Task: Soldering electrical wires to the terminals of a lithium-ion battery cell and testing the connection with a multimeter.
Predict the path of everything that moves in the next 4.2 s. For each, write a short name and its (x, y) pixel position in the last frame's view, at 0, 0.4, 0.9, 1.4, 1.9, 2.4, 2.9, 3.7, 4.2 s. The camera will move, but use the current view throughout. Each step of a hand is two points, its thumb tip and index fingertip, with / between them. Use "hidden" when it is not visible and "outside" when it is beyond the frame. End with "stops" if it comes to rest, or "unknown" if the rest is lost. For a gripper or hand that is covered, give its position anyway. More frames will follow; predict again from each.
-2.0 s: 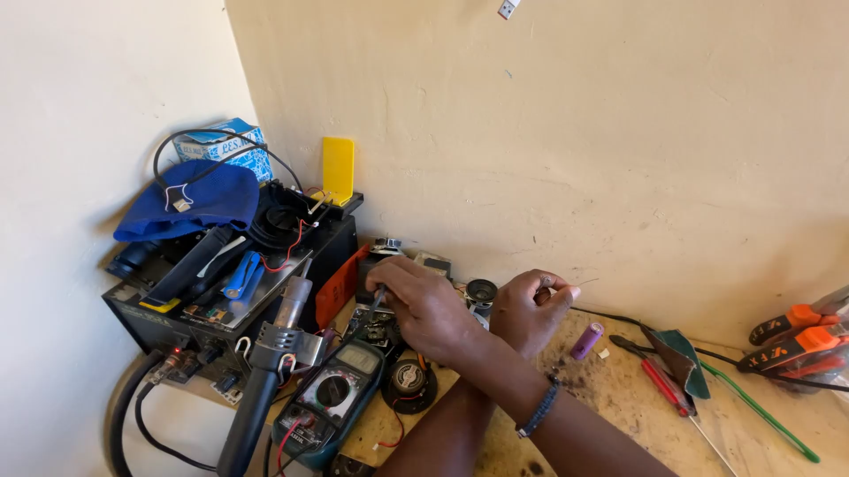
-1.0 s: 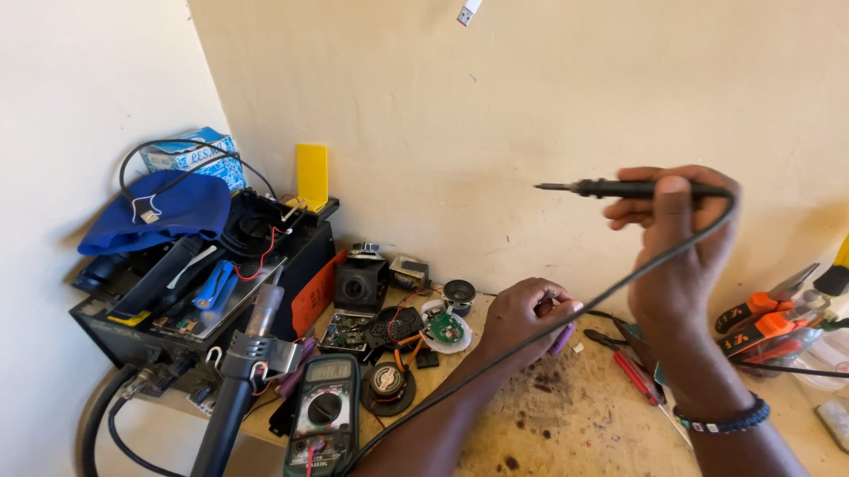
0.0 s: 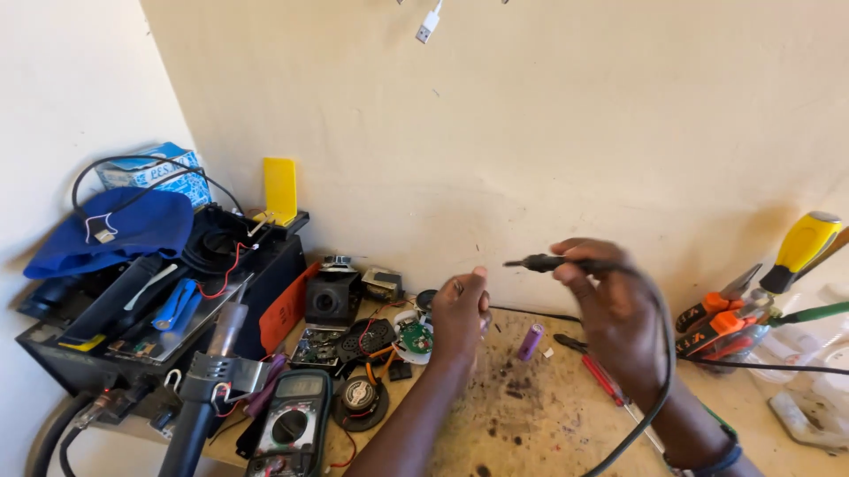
black soldering iron: (560, 264) (488, 259) (478, 253) (504, 282) (504, 282) (507, 284) stops
coil of solder wire: (460, 288) hidden hidden hidden hidden hidden hidden (482, 304) hidden
left hand: (480, 273)/(484, 288) (469, 268)/(503, 274) (506, 282)/(506, 288) (511, 285)/(514, 297) (509, 285)/(512, 297) (511, 286)/(516, 295) (514, 288)/(512, 301) stops
right hand: (559, 274)/(570, 258) (493, 344)/(475, 306) (469, 290)/(446, 289) (317, 411)/(292, 420) (315, 418)/(296, 411) (329, 411)/(300, 411) (314, 415)/(306, 415) outside/(302, 425) outside/(303, 424)

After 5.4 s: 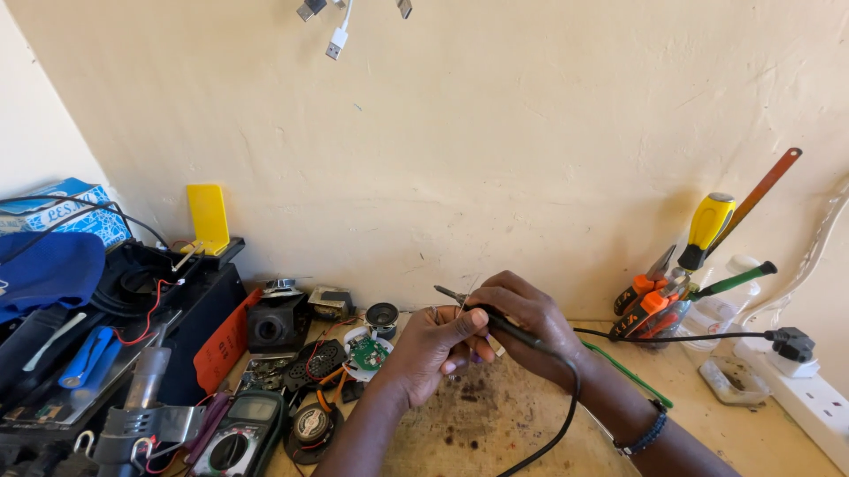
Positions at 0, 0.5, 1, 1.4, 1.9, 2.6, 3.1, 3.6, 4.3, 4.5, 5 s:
black soldering iron: (491, 317) (562, 270) (559, 273) (527, 306) (523, 294) (536, 295) (526, 298) (555, 282) (567, 268) (558, 282) (549, 286)
coil of solder wire: (436, 315) (420, 309) (407, 304) (414, 306) (429, 310) (432, 314) (434, 315) (432, 310) (440, 316) (442, 321) (445, 324)
left hand: (480, 315)/(480, 336) (429, 287)/(442, 302) (426, 294)/(431, 293) (434, 301)/(439, 301) (446, 307)/(452, 308) (450, 312)/(454, 312) (451, 314)/(455, 313) (450, 311)/(451, 299) (460, 313)/(461, 310) (466, 315)/(462, 319) (465, 321)/(463, 326)
right hand: (480, 320)/(471, 303) (531, 273)/(538, 278) (542, 266)/(542, 289) (514, 307)/(515, 311) (505, 298)/(513, 297) (521, 301)/(526, 296) (509, 316)/(518, 306) (522, 280)/(536, 281) (545, 265)/(549, 267) (537, 273)/(542, 280) (529, 277)/(537, 287)

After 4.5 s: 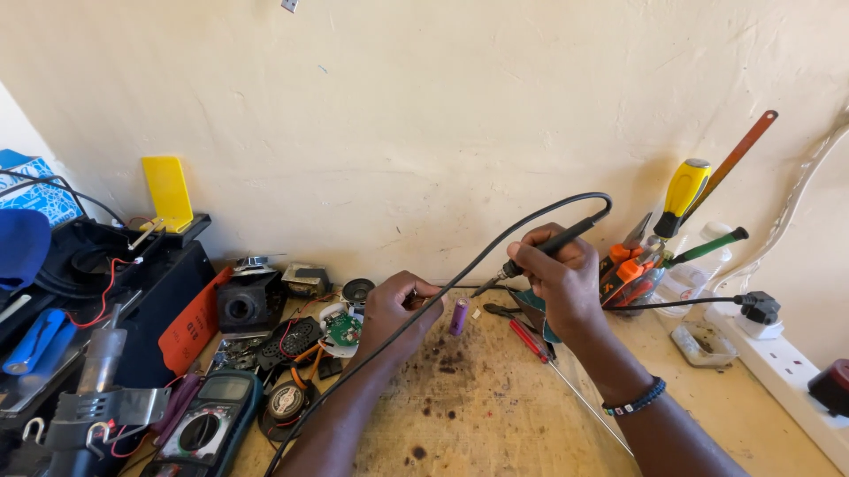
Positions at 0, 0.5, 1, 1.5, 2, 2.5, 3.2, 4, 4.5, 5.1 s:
black soldering iron: (533, 257) (524, 261) stops
right hand: (513, 249)/(517, 256) (505, 252)/(512, 263) (498, 255)/(505, 266) (499, 259)/(505, 270) (498, 262)/(505, 272) stops

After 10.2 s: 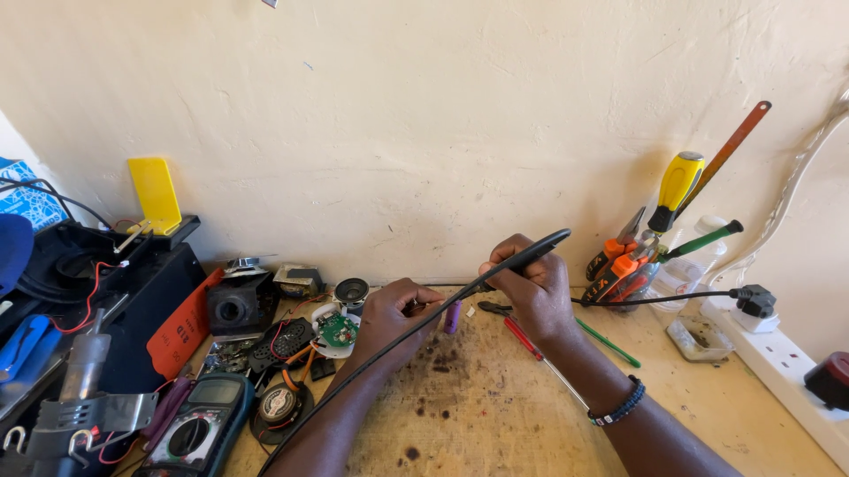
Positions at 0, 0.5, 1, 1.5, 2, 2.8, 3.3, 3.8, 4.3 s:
black soldering iron: (508, 266) (508, 266) (509, 265) (510, 265) (512, 266) (508, 267) (507, 270) (563, 239) (588, 237)
left hand: (439, 297)/(440, 298) (437, 297)/(438, 298) (437, 296)/(438, 298) (439, 297)/(438, 299) (439, 298)/(443, 298) (437, 300)/(439, 300) (441, 300)/(443, 299) (432, 291)/(436, 283) (492, 284)/(505, 284)
right hand: (482, 266)/(489, 276) (483, 266)/(489, 277) (483, 264)/(489, 275) (484, 264)/(489, 275) (485, 261)/(493, 273) (482, 267)/(489, 276) (480, 271)/(487, 276) (533, 234)/(540, 243) (571, 227)/(574, 235)

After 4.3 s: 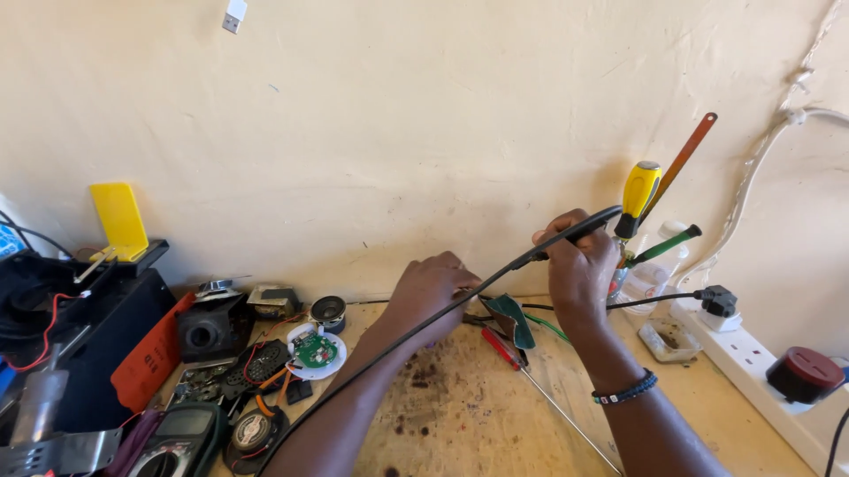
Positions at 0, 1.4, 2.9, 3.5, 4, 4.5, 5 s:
black soldering iron: (554, 244) (498, 265) (483, 272) (479, 276) (465, 273) (455, 271) (451, 271)
green-backed brown sandpaper: (511, 321) (396, 328) (410, 313) (435, 314) (431, 320) (424, 322) (424, 323)
left hand: (466, 293)/(480, 293) (402, 317)/(403, 310) (407, 308)/(403, 303) (422, 319)/(420, 308) (403, 343)/(418, 333) (401, 324)/(402, 334) (394, 317)/(383, 328)
right hand: (538, 235)/(541, 243) (474, 261)/(481, 268) (461, 272)/(467, 276) (464, 276)/(470, 278) (449, 280)/(456, 275) (436, 280)/(446, 272) (438, 285)/(442, 274)

